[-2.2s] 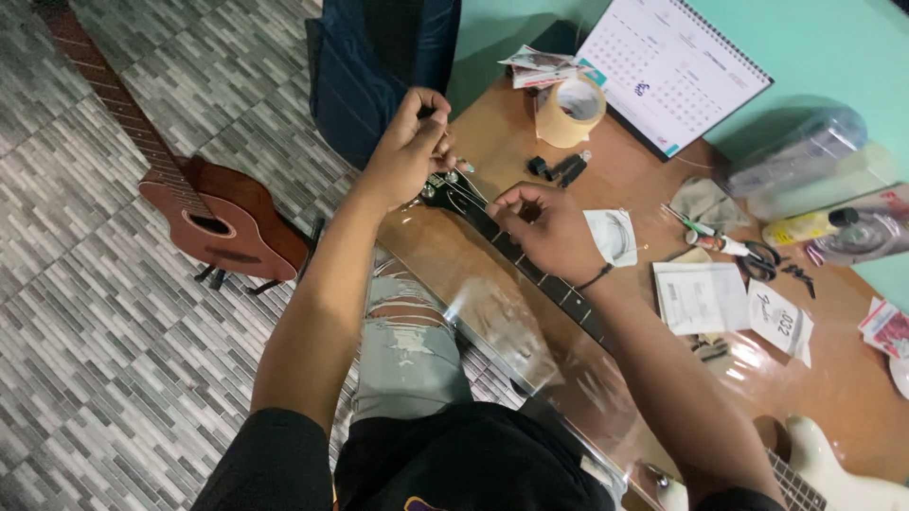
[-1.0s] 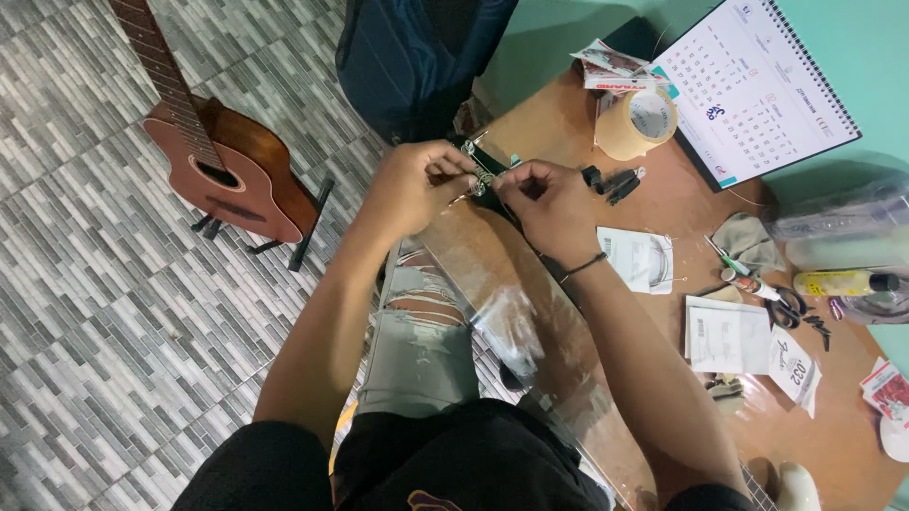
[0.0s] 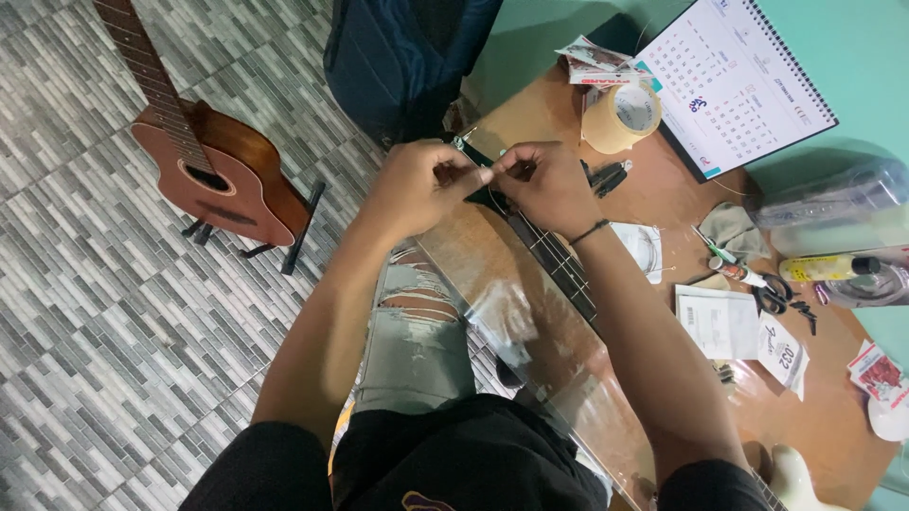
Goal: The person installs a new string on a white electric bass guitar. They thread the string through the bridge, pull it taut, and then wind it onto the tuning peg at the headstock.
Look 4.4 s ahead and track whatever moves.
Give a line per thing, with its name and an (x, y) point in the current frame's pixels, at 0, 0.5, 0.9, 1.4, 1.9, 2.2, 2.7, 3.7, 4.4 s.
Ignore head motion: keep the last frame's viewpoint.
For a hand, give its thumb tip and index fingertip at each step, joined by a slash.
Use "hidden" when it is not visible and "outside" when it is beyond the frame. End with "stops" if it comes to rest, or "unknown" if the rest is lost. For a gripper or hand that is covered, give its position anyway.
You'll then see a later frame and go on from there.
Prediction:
left hand: (484, 175)/(476, 179) (466, 178)/(457, 172) (457, 184)/(456, 173) (456, 187)/(454, 175) (456, 183)/(455, 173) (459, 177)/(457, 174) (455, 187)/(460, 179) (471, 168)/(466, 163) (470, 164)/(463, 160)
right hand: (495, 176)/(494, 176) (487, 177)/(490, 178) (479, 184)/(486, 179) (479, 181)/(484, 177) (481, 176)/(484, 171) (478, 171)/(479, 168) (479, 165)/(480, 167) stops

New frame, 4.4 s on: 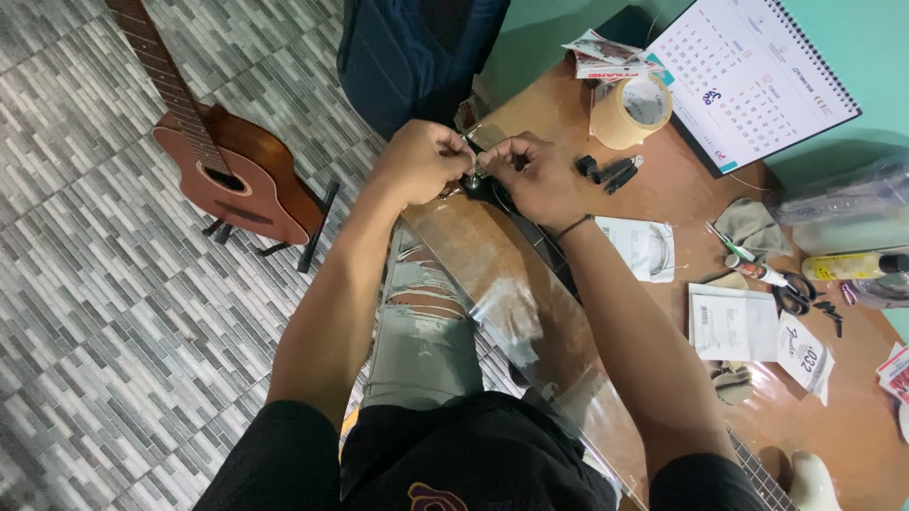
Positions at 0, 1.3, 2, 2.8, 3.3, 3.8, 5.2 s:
metal bass string: (504, 206) (494, 201) (492, 200) (483, 175) (486, 174) (489, 184) (497, 190)
left hand: (475, 162)/(469, 159) (461, 174)/(460, 184) (465, 180)/(458, 183) (473, 187)/(475, 172) (479, 180)/(478, 175) (482, 177)/(477, 168) (450, 211)/(445, 183)
right hand: (484, 160)/(483, 160) (476, 166)/(476, 167) (475, 170)/(477, 169) (489, 175)/(494, 171) (499, 174)/(497, 171) (499, 203)/(494, 187) (510, 214)/(501, 197)

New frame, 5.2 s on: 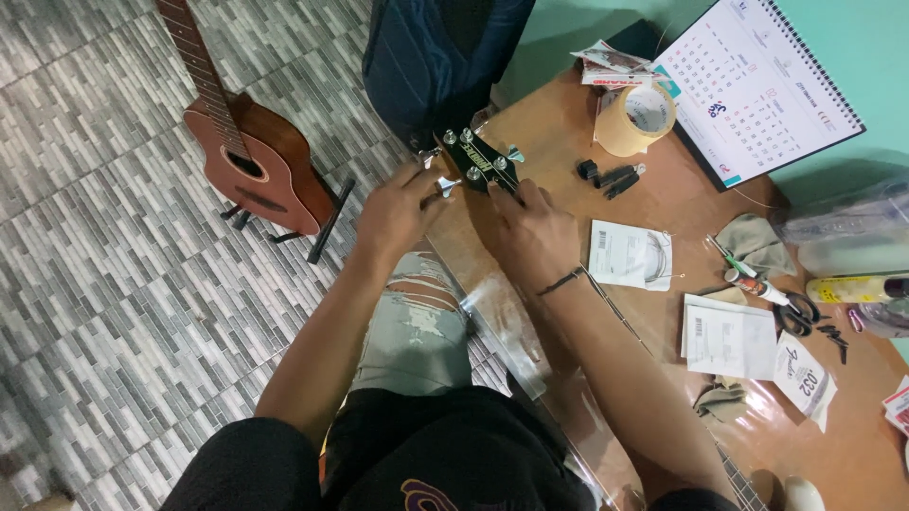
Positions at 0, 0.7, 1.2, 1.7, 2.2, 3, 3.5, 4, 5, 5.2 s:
metal bass string: (489, 185) (488, 181) (487, 184) (500, 188) (511, 198) (525, 209) stops
left hand: (444, 203)/(442, 176) (451, 197)/(441, 191) (451, 201)/(448, 196) (451, 193)/(447, 190) (452, 193)/(450, 189) (498, 226)/(520, 190) (484, 216)/(483, 183) (454, 176)/(455, 191) (454, 177)/(460, 199) (444, 165)/(456, 195)
right hand: (500, 208)/(492, 192) (504, 200)/(498, 194) (498, 208)/(495, 199) (516, 225)/(517, 202) (540, 257)/(538, 227) (562, 265)/(547, 227) (563, 264)/(549, 228) (561, 268)/(549, 229) (560, 266)/(558, 236) (561, 268)/(557, 237)

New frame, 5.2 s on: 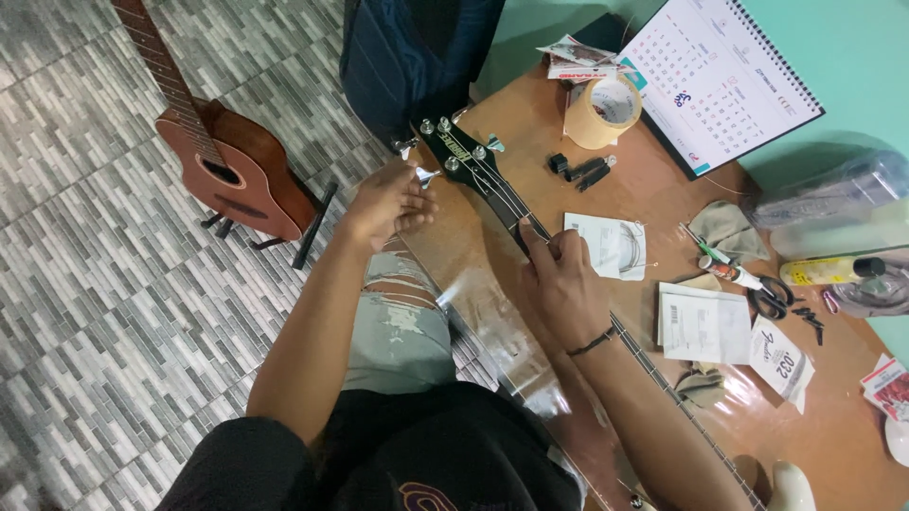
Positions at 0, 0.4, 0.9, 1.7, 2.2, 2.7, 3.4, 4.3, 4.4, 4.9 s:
left hand: (412, 162)/(426, 193) (425, 180)/(417, 183) (415, 170)/(419, 179) (422, 173)/(423, 181) (424, 184)/(424, 184) (422, 170)/(430, 193) (425, 192)/(422, 178) (420, 181)/(422, 188) stops

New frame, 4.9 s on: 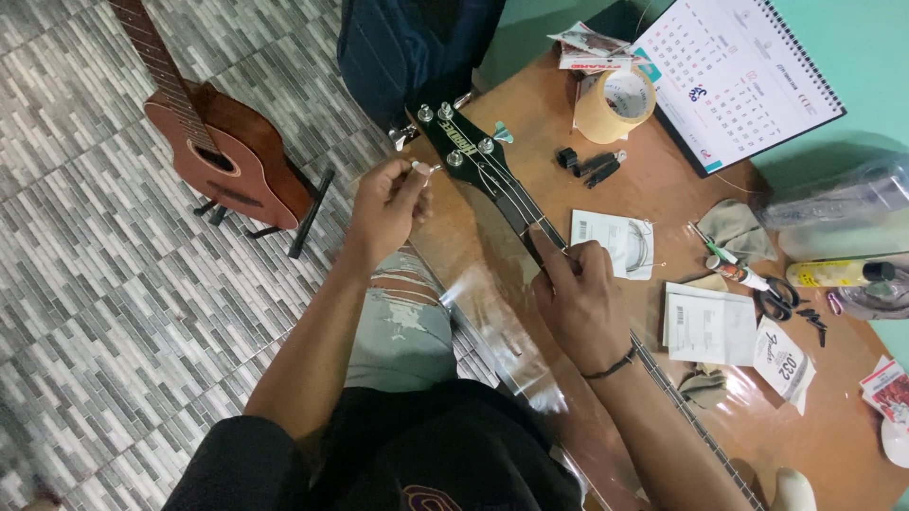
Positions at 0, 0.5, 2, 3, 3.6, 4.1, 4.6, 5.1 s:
left hand: (425, 172)/(427, 185) (446, 154)/(442, 161) (444, 156)/(435, 169) (429, 188)/(416, 175) (418, 186)/(418, 201) (421, 180)/(422, 198) (427, 178)/(424, 180) (417, 165)/(424, 200)
right hand: (550, 267)/(541, 243) (515, 233)/(530, 213) (504, 242)/(509, 215) (543, 282)/(520, 245) (547, 288)/(527, 253) (556, 284)/(537, 247) stops

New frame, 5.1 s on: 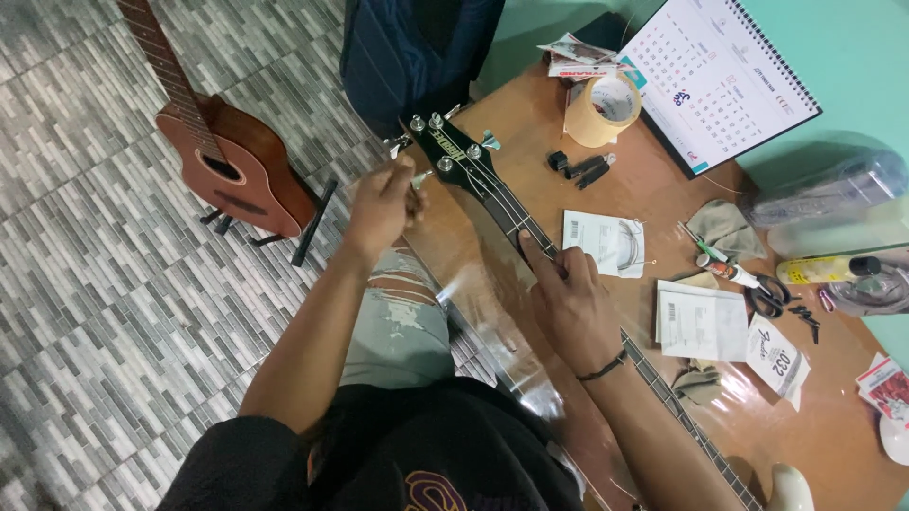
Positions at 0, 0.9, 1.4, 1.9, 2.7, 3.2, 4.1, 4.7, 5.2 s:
left hand: (410, 166)/(417, 200) (409, 170)/(409, 191) (428, 179)/(423, 188) (422, 175)/(418, 188) (414, 167)/(427, 203) (420, 168)/(422, 198) (411, 154)/(420, 188) (419, 168)/(415, 192) (426, 170)/(414, 179)

